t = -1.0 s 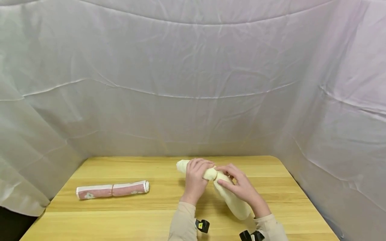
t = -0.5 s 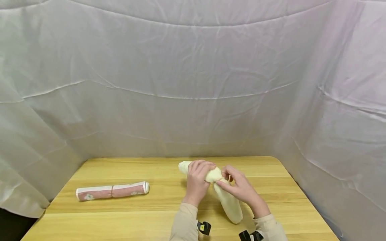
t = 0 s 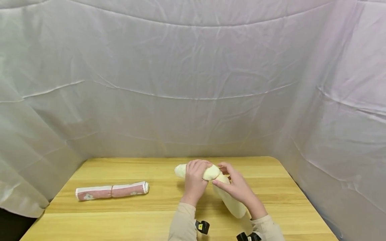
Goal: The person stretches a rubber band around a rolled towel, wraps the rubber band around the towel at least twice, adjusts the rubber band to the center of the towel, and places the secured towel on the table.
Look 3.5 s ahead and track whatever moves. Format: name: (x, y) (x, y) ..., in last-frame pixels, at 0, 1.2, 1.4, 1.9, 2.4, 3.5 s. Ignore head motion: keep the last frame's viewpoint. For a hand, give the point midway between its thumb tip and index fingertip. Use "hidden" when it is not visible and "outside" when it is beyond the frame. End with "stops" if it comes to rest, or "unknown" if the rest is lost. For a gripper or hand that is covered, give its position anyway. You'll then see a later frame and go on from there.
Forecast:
left hand: (212, 168) (218, 178) (218, 177) (215, 173) (209, 170) (209, 171)
right hand: (216, 173) (223, 178) (226, 179) (226, 174) (237, 172) (241, 171)

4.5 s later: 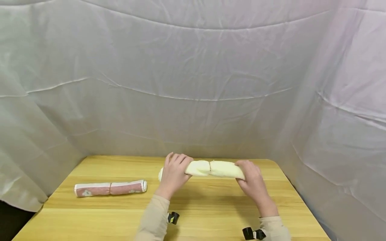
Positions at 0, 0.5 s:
rolled pale yellow towel with rubber band: (207, 168) (192, 169)
left hand: (194, 166) (177, 165)
right hand: (238, 170) (225, 172)

